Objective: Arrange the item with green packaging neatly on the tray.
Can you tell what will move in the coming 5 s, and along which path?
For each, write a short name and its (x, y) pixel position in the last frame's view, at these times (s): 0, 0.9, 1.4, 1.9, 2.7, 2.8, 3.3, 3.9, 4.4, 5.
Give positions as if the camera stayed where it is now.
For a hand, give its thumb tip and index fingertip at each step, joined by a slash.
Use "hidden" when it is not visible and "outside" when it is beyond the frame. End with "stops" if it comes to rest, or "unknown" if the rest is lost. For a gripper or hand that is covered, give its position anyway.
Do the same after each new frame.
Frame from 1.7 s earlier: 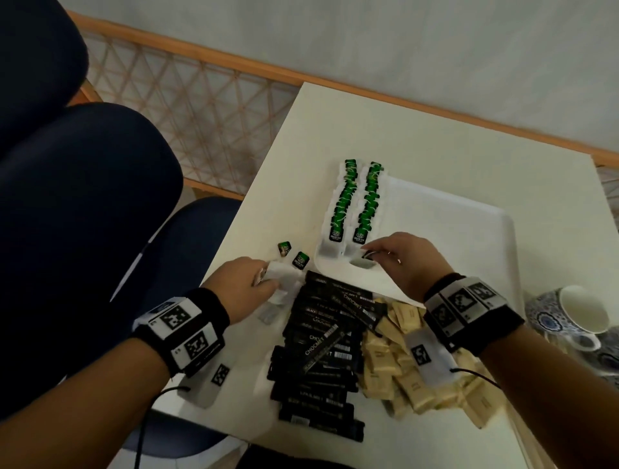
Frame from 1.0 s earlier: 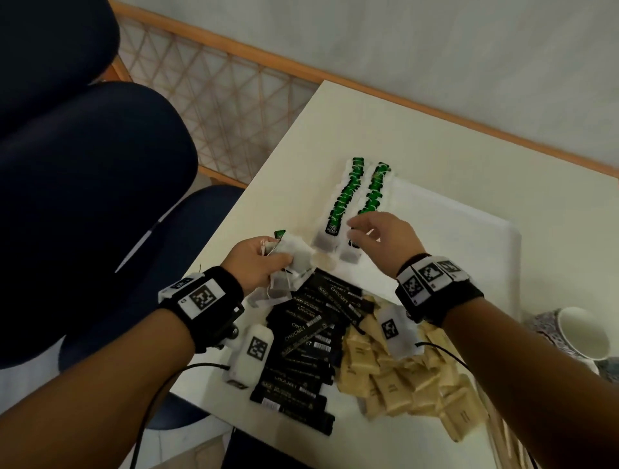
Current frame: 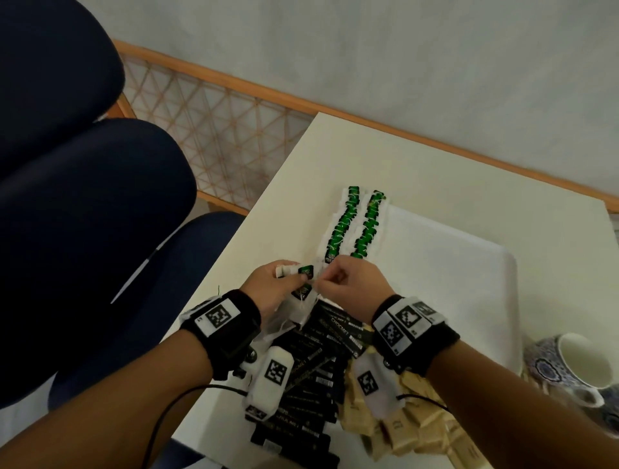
green-tagged tea bag: (319, 279) (321, 270) (326, 262) (327, 261) (328, 259) hidden hidden hidden hidden hidden
green-tagged tea bag: (299, 273) (268, 269) (287, 261) (306, 260) (348, 265) (345, 256) stops
green-tagged tea bag: hidden hidden hidden hidden (309, 258) (315, 260) (326, 270) stops
green-tagged tea bag: hidden hidden hidden hidden hidden hidden hidden hidden (289, 317) (315, 302)
left hand: (305, 276)/(305, 271) (275, 280)/(280, 272) (289, 277)/(288, 266) (303, 280)/(305, 268) (305, 273)/(307, 250) (310, 275)/(312, 252) (322, 281)/(310, 252) (332, 286)/(321, 242) (260, 303)/(253, 293) (274, 311)/(264, 309)
right hand: (315, 280)/(321, 282) (324, 269)/(330, 271) (330, 258)/(333, 262) (312, 260)/(312, 253) (356, 258)/(356, 251) (340, 254)/(341, 246) (329, 266)/(330, 262) (347, 287)/(349, 284) (290, 309)/(291, 290) (328, 295)/(318, 295)

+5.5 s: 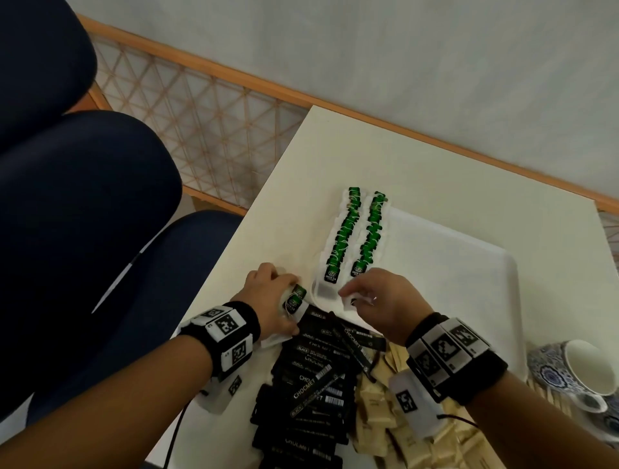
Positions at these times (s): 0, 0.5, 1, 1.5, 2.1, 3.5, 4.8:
green-tagged tea bag: (294, 305) (284, 293) (291, 285) (305, 286) (297, 280) hidden (326, 280)
left hand: (301, 328)/(300, 275) (286, 300)/(284, 294) (293, 292)/(294, 289) (314, 298)/(320, 284) (316, 285)/(320, 278) (321, 293)/(319, 268) (319, 273)/(330, 262)
right hand: (358, 297)/(337, 291) (364, 295)/(337, 265) (362, 276)/(323, 247) (324, 284)/(311, 261) (323, 272)/(321, 249) (320, 268)/(316, 261) (330, 283)/(331, 258)

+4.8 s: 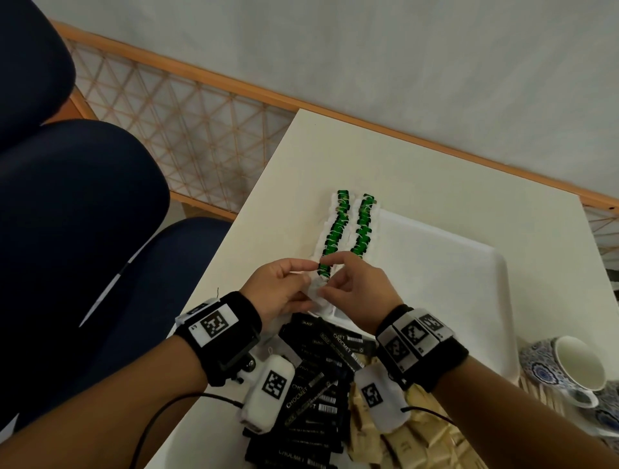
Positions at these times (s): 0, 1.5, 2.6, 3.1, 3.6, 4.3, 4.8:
green-tagged tea bag: (314, 287) (327, 289) (322, 288) stops
green-tagged tea bag: hidden (284, 367) (284, 370) (303, 319) (322, 298) (348, 301) (345, 311)
left hand: (309, 279)/(319, 268) (331, 302)/(319, 277) (258, 336)/(249, 314) (255, 314)/(264, 309) (296, 302)/(281, 274) (290, 292)/(278, 288) (283, 289)/(283, 284)
right hand: (319, 289)/(320, 264) (334, 311)/(348, 292) (290, 383)/(269, 357) (313, 306)/(301, 301) (331, 287)/(322, 286) (345, 270)/(338, 271) (349, 300)/(340, 302)

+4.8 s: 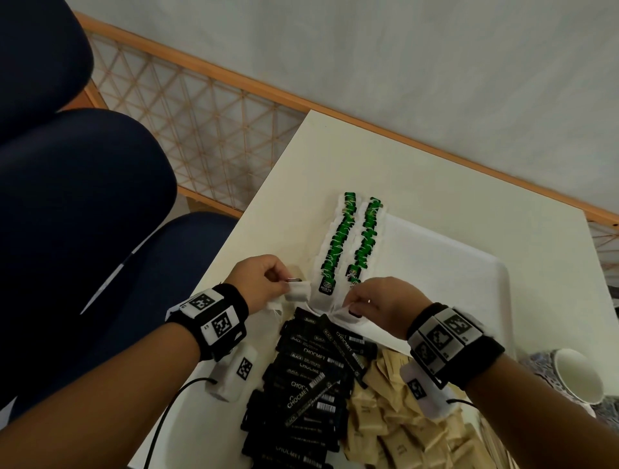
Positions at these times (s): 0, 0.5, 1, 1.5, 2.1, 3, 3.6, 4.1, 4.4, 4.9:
green-tagged tea bag: (298, 288) (312, 283) (333, 287) (325, 294) (321, 277) (357, 307) (357, 308) (330, 298) stops
left hand: (287, 286)/(288, 282) (302, 282)/(310, 270) (299, 288)/(310, 271) (284, 279)/(295, 268) (307, 274)/(324, 258) (339, 309)/(321, 283) (333, 307)/(316, 281) (311, 300)/(310, 287) (325, 306)/(311, 280) (328, 300)/(307, 261)
right hand: (352, 300)/(343, 302) (343, 285)/(339, 275) (337, 286)/(333, 281) (325, 293)/(321, 290) (323, 284)/(313, 256) (353, 314)/(353, 307) (351, 313)/(350, 307) (323, 304)/(327, 292) (321, 298)/(329, 278) (325, 300)/(333, 269)

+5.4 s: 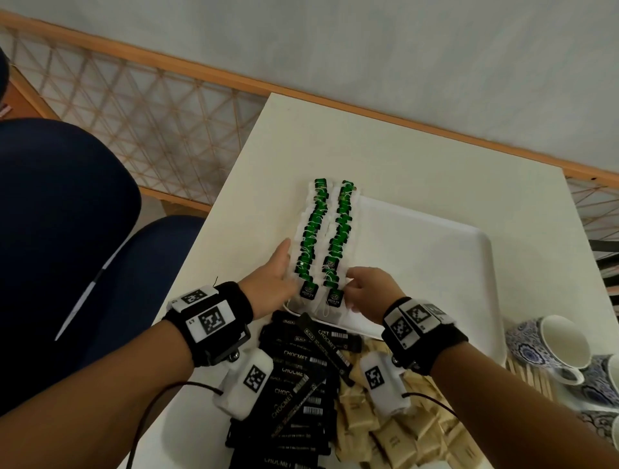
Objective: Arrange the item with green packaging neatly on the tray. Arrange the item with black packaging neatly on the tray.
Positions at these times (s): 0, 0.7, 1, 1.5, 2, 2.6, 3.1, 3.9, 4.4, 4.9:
bunch of black coffee sachets: (295, 375) (295, 375) (295, 375) (295, 375) (295, 375) (295, 375) (286, 373) (299, 368) (302, 361) (294, 353)
left hand: (295, 285)/(288, 240) (289, 287)/(282, 245) (292, 287)/(285, 244) (300, 237)/(294, 203) (312, 208)/(305, 179) (313, 345)/(319, 331) (281, 338)/(305, 328) (286, 467)/(286, 359) (299, 442)/(290, 340) (294, 430)/(281, 324)
right hand: (354, 286)/(343, 291) (335, 307)/(347, 315) (330, 305)/(343, 315) (366, 255)/(355, 240) (365, 221)/(360, 204) (356, 340)/(347, 337) (290, 410)/(283, 389) (306, 369)/(313, 339) (288, 411)/(299, 328) (289, 415)/(292, 347)

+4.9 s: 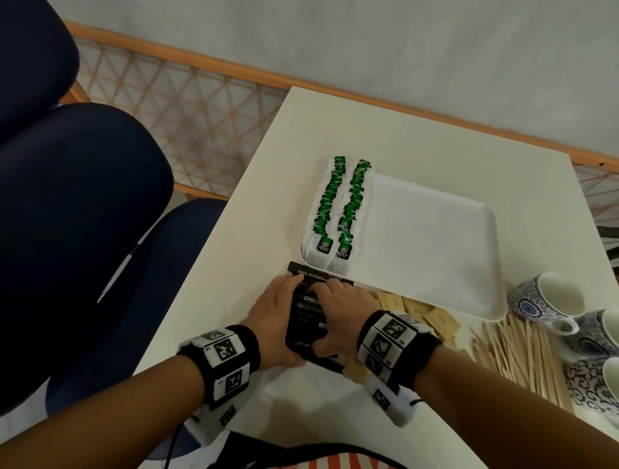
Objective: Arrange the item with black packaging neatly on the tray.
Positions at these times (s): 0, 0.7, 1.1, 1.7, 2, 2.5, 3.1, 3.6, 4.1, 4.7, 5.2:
bunch of black coffee sachets: (309, 314) (312, 292) (327, 244) (331, 232) (334, 225) (341, 223) (331, 208) (335, 211) (328, 209) (334, 211) (340, 211)
black coffee powder sachet: hidden hidden hidden hidden (381, 149) (399, 144) (396, 161) (405, 132) stops
black coffee powder sachet: hidden hidden hidden hidden hidden hidden hidden (389, 158) (399, 175) stops
left hand: (311, 359)/(300, 272) (318, 321)/(285, 237) (368, 235)/(365, 225) (372, 191)/(364, 199) (368, 179)/(366, 187) (376, 173)/(373, 178) (360, 163)/(361, 161) (367, 171)/(368, 168) (359, 166)/(358, 164) (365, 169)/(365, 168) (370, 169)/(369, 170)
right hand: (307, 344)/(310, 292) (333, 301)/(326, 281) (329, 267)/(320, 247) (353, 216)/(364, 227) (390, 185)/(388, 183) (408, 178)/(402, 174) (403, 179)/(400, 178) (383, 165)/(379, 174) (407, 189)/(401, 187) (400, 187)/(398, 185) (425, 195)/(422, 176)

